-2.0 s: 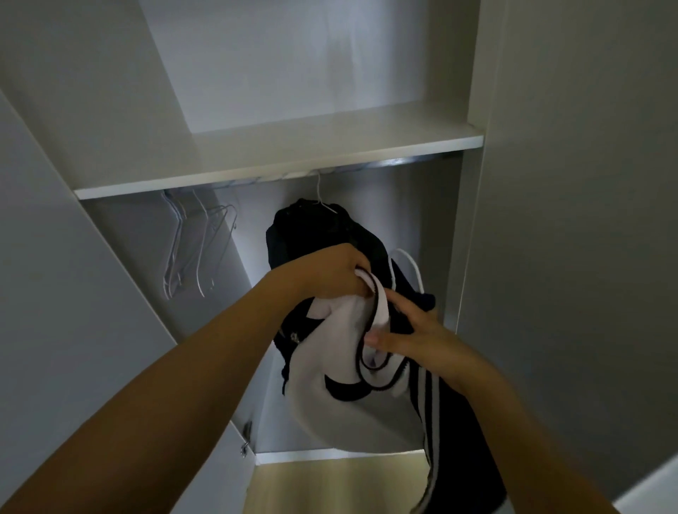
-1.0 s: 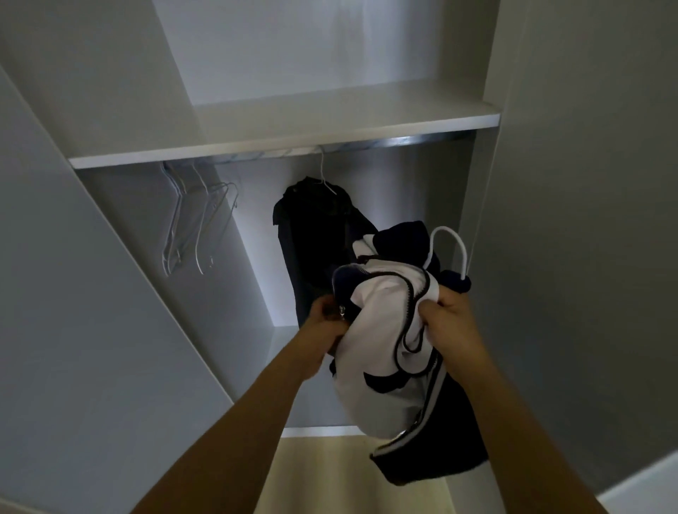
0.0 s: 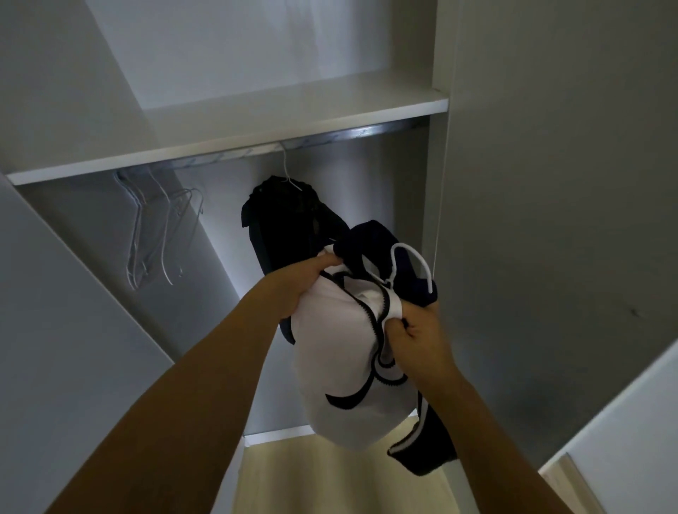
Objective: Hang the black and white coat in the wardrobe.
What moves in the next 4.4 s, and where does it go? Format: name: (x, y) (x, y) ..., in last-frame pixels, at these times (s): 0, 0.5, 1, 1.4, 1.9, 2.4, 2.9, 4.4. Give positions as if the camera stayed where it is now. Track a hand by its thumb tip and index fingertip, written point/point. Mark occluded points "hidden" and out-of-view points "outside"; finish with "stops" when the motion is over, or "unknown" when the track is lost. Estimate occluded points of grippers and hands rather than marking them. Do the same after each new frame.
black and white coat: (366, 344) (372, 362) (369, 384) (370, 383) (379, 400) (379, 403) (382, 404) (407, 395)
white hanger: (390, 283) (397, 294) (401, 295) (392, 298) (382, 306) (382, 304) (372, 306) (427, 288)
left hand: (347, 259)/(341, 277) (335, 292)/(336, 292) (340, 318)/(339, 317) (348, 329)/(350, 330) (339, 326)/(342, 316) (340, 317)/(344, 312) (346, 318)/(354, 316) (356, 307)/(361, 318)
right hand: (392, 316)/(377, 319) (394, 326)/(384, 333) (380, 331)/(381, 290) (376, 323)/(367, 326) (376, 325)/(374, 346) (370, 321)/(364, 335) (365, 330)/(361, 340) (399, 302)/(402, 311)

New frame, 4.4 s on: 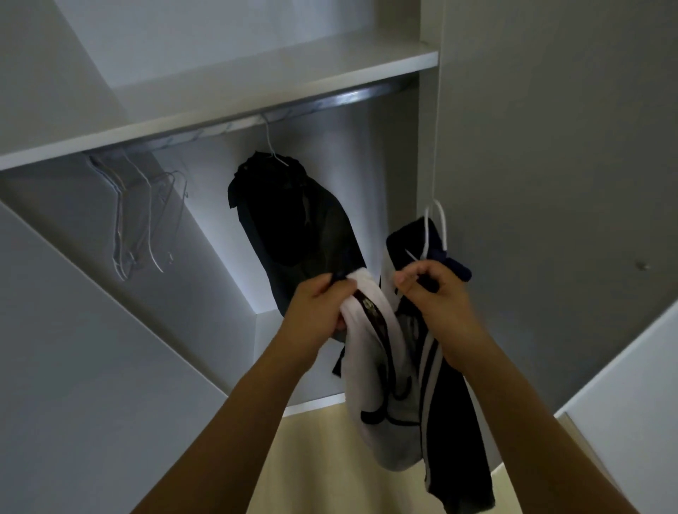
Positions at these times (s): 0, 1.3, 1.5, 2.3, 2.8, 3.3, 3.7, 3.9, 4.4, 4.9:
black and white coat: (408, 366) (381, 364) (387, 365) (388, 360) (390, 363) (386, 363) (398, 343) (389, 347) (389, 342) (401, 337)
white hanger: (424, 256) (381, 278) (393, 273) (392, 270) (389, 268) (409, 244) (409, 243) (394, 242) (394, 218) (365, 225)
left hand: (352, 281)/(357, 292) (337, 271)/(343, 288) (346, 270)/(356, 283) (340, 270)/(345, 283) (346, 309)/(327, 261) (318, 324)/(312, 323) (329, 327)/(323, 339) (362, 323)/(356, 334) (320, 352)/(310, 361) (336, 251)/(349, 224)
right hand: (395, 273)/(399, 282) (368, 295)/(359, 301) (371, 296)/(369, 293) (376, 291)/(369, 300) (378, 293)/(375, 307) (394, 272)/(391, 282) (393, 273)/(392, 285) (379, 265)/(378, 280) (397, 223)/(391, 234) (368, 216)/(362, 228)

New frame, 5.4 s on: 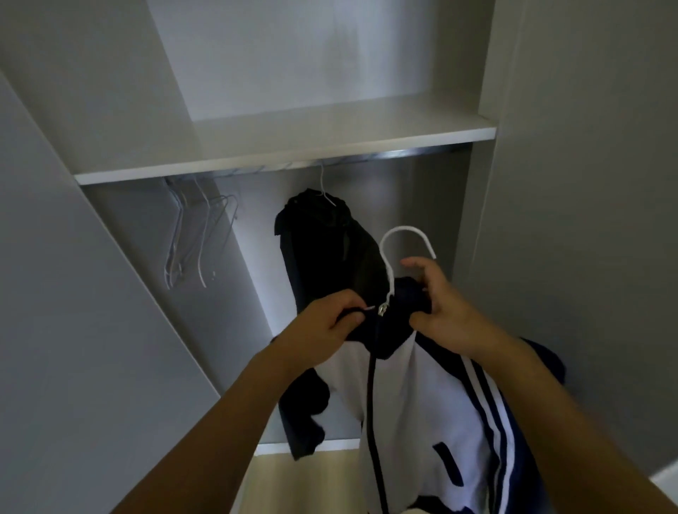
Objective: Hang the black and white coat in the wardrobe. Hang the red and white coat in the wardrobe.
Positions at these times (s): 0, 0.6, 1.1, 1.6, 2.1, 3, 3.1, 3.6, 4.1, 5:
black and white coat: (418, 397) (348, 392) (306, 374) (265, 381) (217, 353) (297, 250) (301, 253) (279, 279) (266, 272) hidden
white hanger: (388, 300) (333, 280) (260, 293) (230, 275) (217, 253) (285, 192) (289, 205) (276, 205) (272, 205) hidden
left hand: (362, 311)/(368, 313) (269, 330)/(267, 330) (238, 224)/(242, 250) (171, 349)/(185, 347) (182, 290)/(177, 318) (292, 222)/(297, 223) (299, 229)/(299, 229) (285, 232)/(281, 232) (359, 305)/(362, 296) unknown
right hand: (402, 315)/(398, 262) (331, 282)/(338, 291) (302, 283)/(289, 285) (269, 269)/(298, 283) (237, 251)/(229, 254) (304, 192)/(299, 191) (304, 196)/(305, 198) (333, 214)/(337, 214) (397, 314)/(410, 296) unknown

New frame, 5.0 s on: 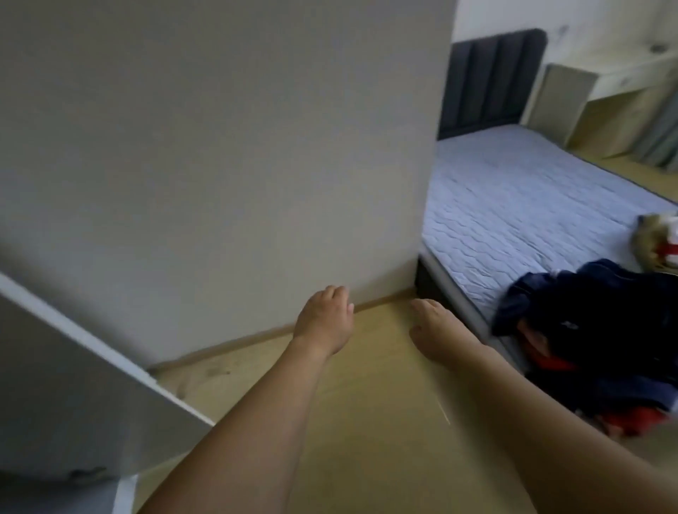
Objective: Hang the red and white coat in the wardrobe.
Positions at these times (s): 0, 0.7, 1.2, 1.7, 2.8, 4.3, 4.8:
red and white coat: (670, 242) (670, 242) (670, 242) (670, 242) outside outside outside
left hand: (349, 300)/(344, 289) outside outside outside outside outside unknown
right hand: (418, 326)/(409, 302) outside outside outside outside outside outside/(647, 237)

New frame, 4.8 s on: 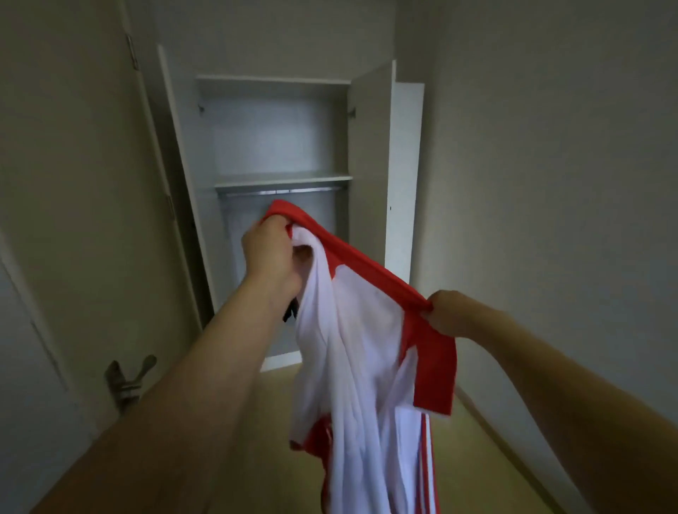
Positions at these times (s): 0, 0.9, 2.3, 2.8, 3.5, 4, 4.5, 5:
red and white coat: (366, 355) (293, 252) (292, 227) (308, 240) (323, 233) (330, 235) (340, 237) (327, 247)
white wire hanger: hidden (236, 187) (244, 208) (268, 205) (306, 199) (317, 201) (323, 202) (324, 216)
left hand: (298, 229)/(301, 219) (271, 216)/(274, 218) (242, 211)/(239, 215) (258, 214)/(262, 216) (294, 205)/(297, 209) (300, 217)/(301, 215) (321, 242)/(321, 242) (289, 229)/(288, 231)
right hand: (424, 309)/(431, 317) (315, 208)/(310, 208) (295, 207)/(293, 211) (303, 213)/(304, 218) (311, 207)/(313, 209) (323, 204)/(323, 211) (330, 205)/(330, 208) (332, 218)/(335, 224)

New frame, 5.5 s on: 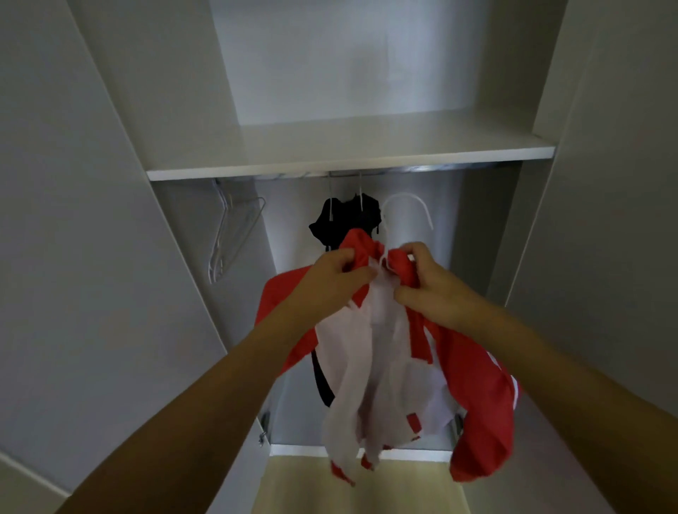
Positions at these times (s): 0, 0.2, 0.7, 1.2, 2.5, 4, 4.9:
red and white coat: (392, 360) (381, 351) (397, 329) (417, 329) (430, 403) (443, 375) (454, 365)
white wire hanger: (386, 270) (388, 250) (408, 218) (447, 200) (478, 303) (489, 311) (504, 300)
left hand: (368, 272)/(359, 280) (374, 222)/(365, 240) (427, 362)/(404, 328) (431, 368)/(407, 330) (408, 314)/(426, 305) (415, 308)/(412, 298) (388, 337)/(380, 323)
right hand: (390, 291)/(393, 259) (368, 309)/(386, 240) (402, 235)/(408, 238) (435, 215)/(440, 223) (432, 355)/(439, 308) (447, 352)/(441, 328) (470, 322)/(460, 312)

